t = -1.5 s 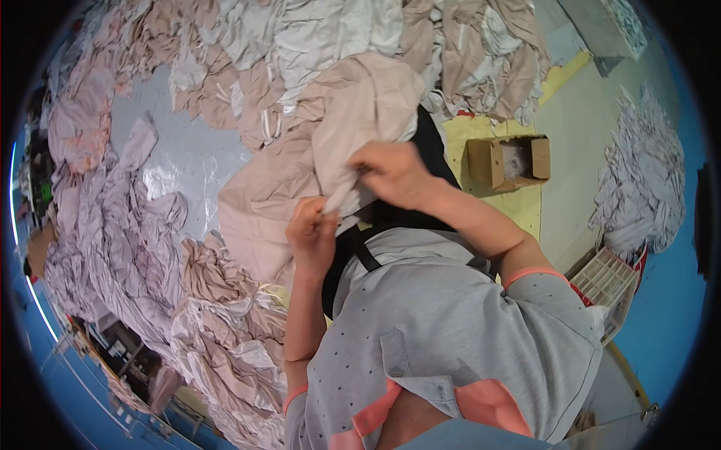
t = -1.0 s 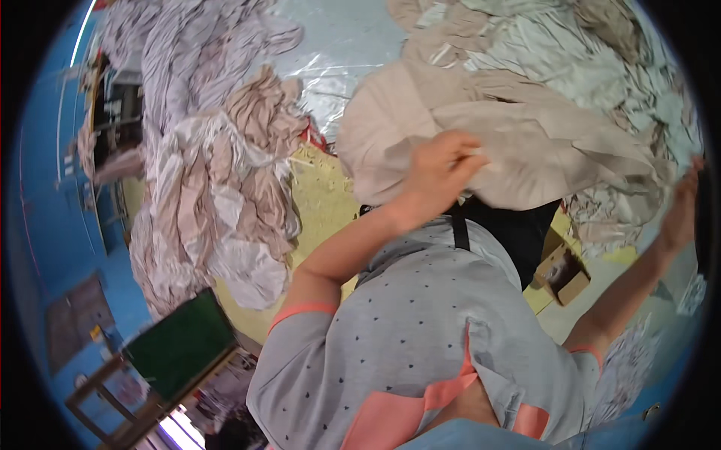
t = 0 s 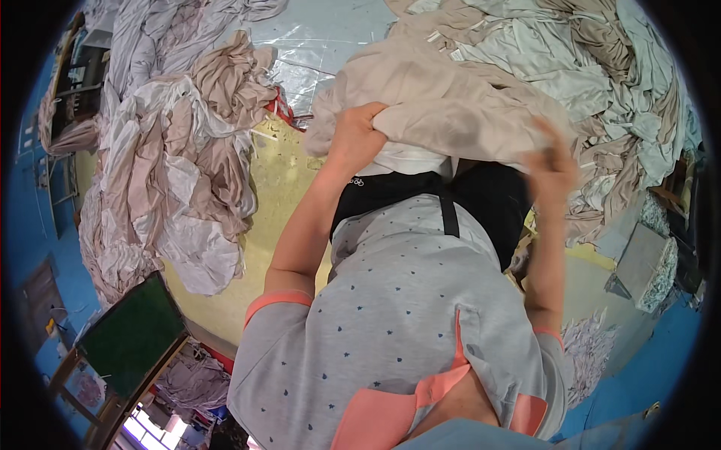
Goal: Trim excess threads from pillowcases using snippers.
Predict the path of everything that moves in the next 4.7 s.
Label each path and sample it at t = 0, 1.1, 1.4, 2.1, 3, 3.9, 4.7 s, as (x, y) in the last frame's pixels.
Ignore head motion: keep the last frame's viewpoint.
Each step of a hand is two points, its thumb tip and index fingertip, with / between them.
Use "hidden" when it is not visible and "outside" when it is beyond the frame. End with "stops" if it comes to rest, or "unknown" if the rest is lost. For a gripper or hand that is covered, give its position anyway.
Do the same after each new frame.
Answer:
black thread snippers: hidden (555, 123) (531, 125) (445, 78) (483, 122) (435, 96) (442, 77)
left hand: (386, 124)/(391, 110) (333, 119)/(334, 116) (348, 101)/(352, 97) (350, 113)/(351, 110) (356, 113)/(355, 107) (356, 118)/(352, 115) (392, 112)/(394, 106)
right hand: (534, 159)/(548, 132) (527, 128)/(528, 119) (511, 125)/(513, 114) (427, 88)/(430, 85) (480, 131)/(481, 115) (436, 103)/(439, 94) (419, 93)/(422, 89)

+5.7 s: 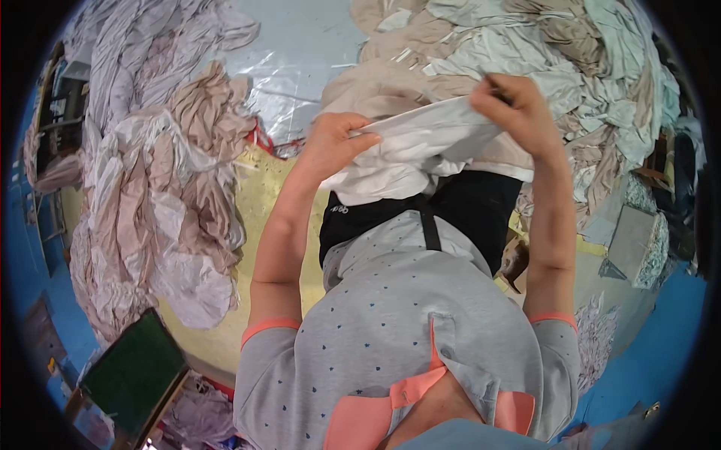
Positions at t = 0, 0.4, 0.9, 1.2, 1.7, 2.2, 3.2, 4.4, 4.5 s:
beige and white pillowcase: (411, 129) (467, 133) (508, 136) (495, 140) (461, 143) (447, 141) (456, 139) (462, 134) (464, 134)
black thread snippers: (498, 90) (642, 123) (669, 157) (658, 164) (609, 219) (521, 212) (571, 210) (598, 201) (598, 201)
left hand: (378, 141)/(377, 135) (393, 126)/(387, 129) (434, 102)/(435, 103) (441, 130)/(436, 129) (356, 148)/(371, 138) (337, 159)/(350, 146) (330, 137)/(337, 132) (371, 139)/(375, 129) (370, 138)/(374, 128)
right hand: (474, 105)/(481, 107) (620, 124)/(622, 132) (652, 156)/(653, 167) (642, 164)/(644, 175) (598, 213)/(598, 212) (514, 205)/(520, 199) (569, 206)/(572, 191) (592, 201)/(592, 191) (592, 201)/(593, 191)

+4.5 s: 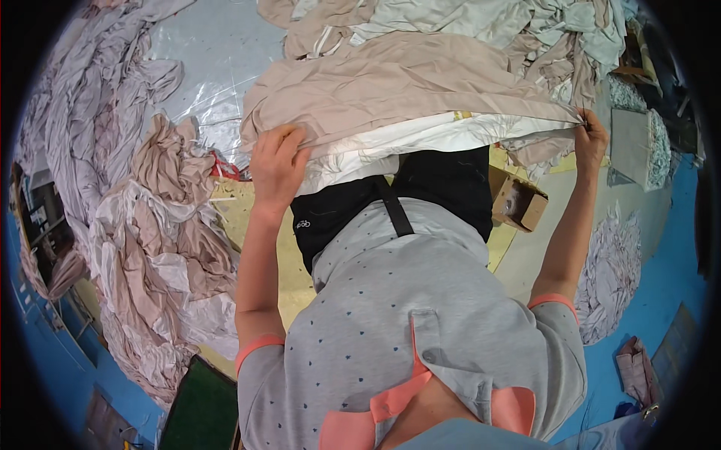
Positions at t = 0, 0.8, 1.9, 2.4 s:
beige and white pillowcase: (406, 99) (402, 102) (388, 95) (388, 99)
black thread snippers: (585, 120) (612, 112) hidden hidden
left hand: (305, 144)/(303, 134) (290, 139)/(286, 134) (294, 176)/(283, 159) (278, 184)/(277, 172)
right hand: (578, 122)/(575, 110) (601, 111)/(602, 98) (638, 95)/(634, 78) (635, 91)/(632, 75)

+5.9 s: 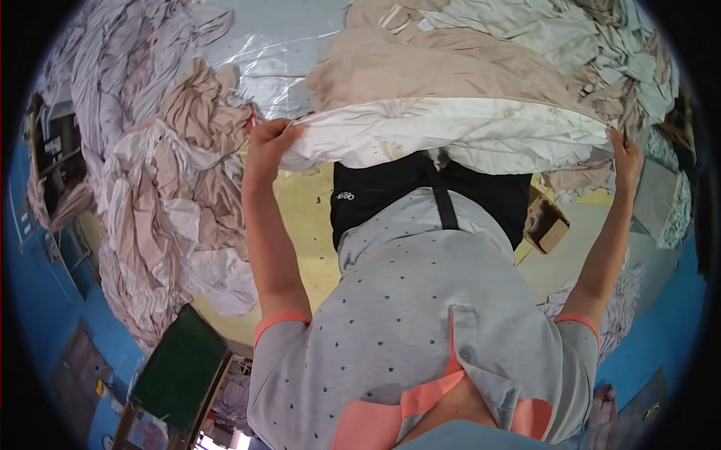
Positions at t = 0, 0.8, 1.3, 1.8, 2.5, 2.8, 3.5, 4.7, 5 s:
beige and white pillowcase: (451, 99) (425, 95) (422, 95) (419, 96) (417, 104) (427, 104) (442, 105) stops
black thread snippers: hidden (468, 94) (395, 97) (422, 88) (504, 75) (516, 80) (551, 118) (522, 157) (458, 149)
left hand: (299, 128)/(298, 138) (300, 124)/(304, 130) (298, 133)/(301, 133) (309, 135)/(314, 138) (300, 155)/(295, 162) (293, 149)/(291, 155) (275, 196)/(279, 186) (425, 149)/(428, 154) (429, 155)/(436, 154)
right hand: (611, 131)/(613, 138) (452, 93)/(448, 76) (382, 113)/(384, 105) (402, 106)/(412, 112) (483, 90)/(489, 96) (494, 94)/(501, 102) (547, 115)/(541, 102) (520, 161)/(518, 143) (445, 158)/(445, 142)

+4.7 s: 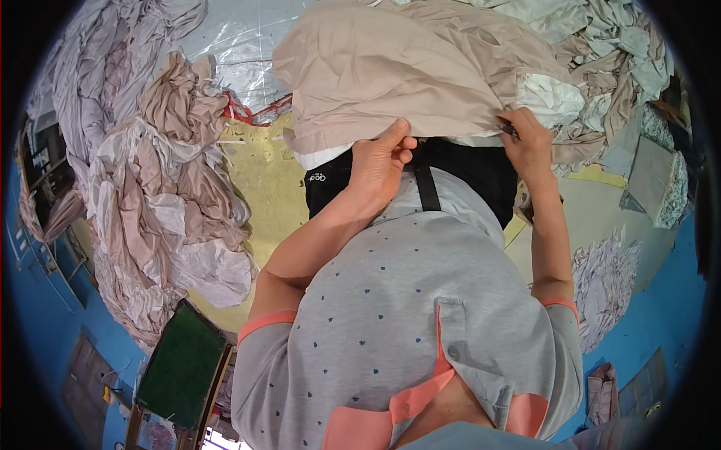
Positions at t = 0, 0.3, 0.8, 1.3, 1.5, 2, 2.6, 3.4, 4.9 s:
beige and white pillowcase: (417, 77) (417, 75) (414, 78) (414, 75) (415, 75) (415, 76) (418, 77) (414, 77) (401, 68)
black thread snippers: (509, 128) (436, 120) (445, 124) (431, 128) (431, 129) (427, 130) (475, 113) (487, 131) (503, 108)
left hand: (401, 122)/(404, 128) (404, 128)/(413, 126) (401, 128)/(412, 130) (404, 128)/(411, 129) (404, 127)/(410, 130) (406, 129)/(412, 133) (398, 130)/(401, 130) (374, 137)/(383, 147) (307, 119)/(296, 92)
right hand: (507, 132)/(503, 113) (423, 130)/(421, 113) (434, 122)/(437, 124) (432, 138)/(434, 121) (434, 137)/(434, 123) (433, 138)/(433, 125) (466, 123)/(472, 105) (484, 132)/(477, 114) (483, 105)/(479, 97)

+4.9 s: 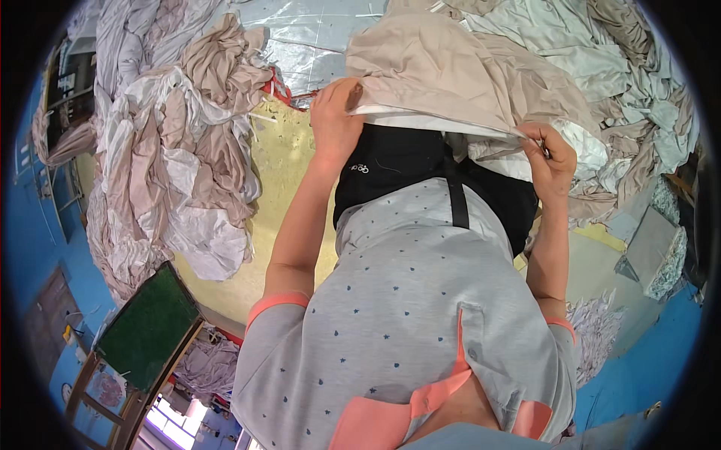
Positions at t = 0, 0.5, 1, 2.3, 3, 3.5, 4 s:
beige and white pillowcase: (462, 88) (462, 84) (462, 85) (453, 84) stops
black thread snippers: (542, 147) (536, 148) (521, 144) (428, 86) (436, 96) (433, 101) (432, 106)
left hand: (358, 110)/(357, 82) (375, 105)/(359, 82) (409, 96)/(409, 90) (399, 109)/(390, 98) (391, 104)/(389, 104) (352, 141)/(351, 141) (343, 102)/(339, 91)
right hand: (525, 141)/(523, 132) (522, 143)/(523, 137) (509, 141)/(512, 139) (419, 93)/(427, 93) (423, 102)/(424, 96) (424, 117)/(428, 93) (421, 121)/(424, 92)

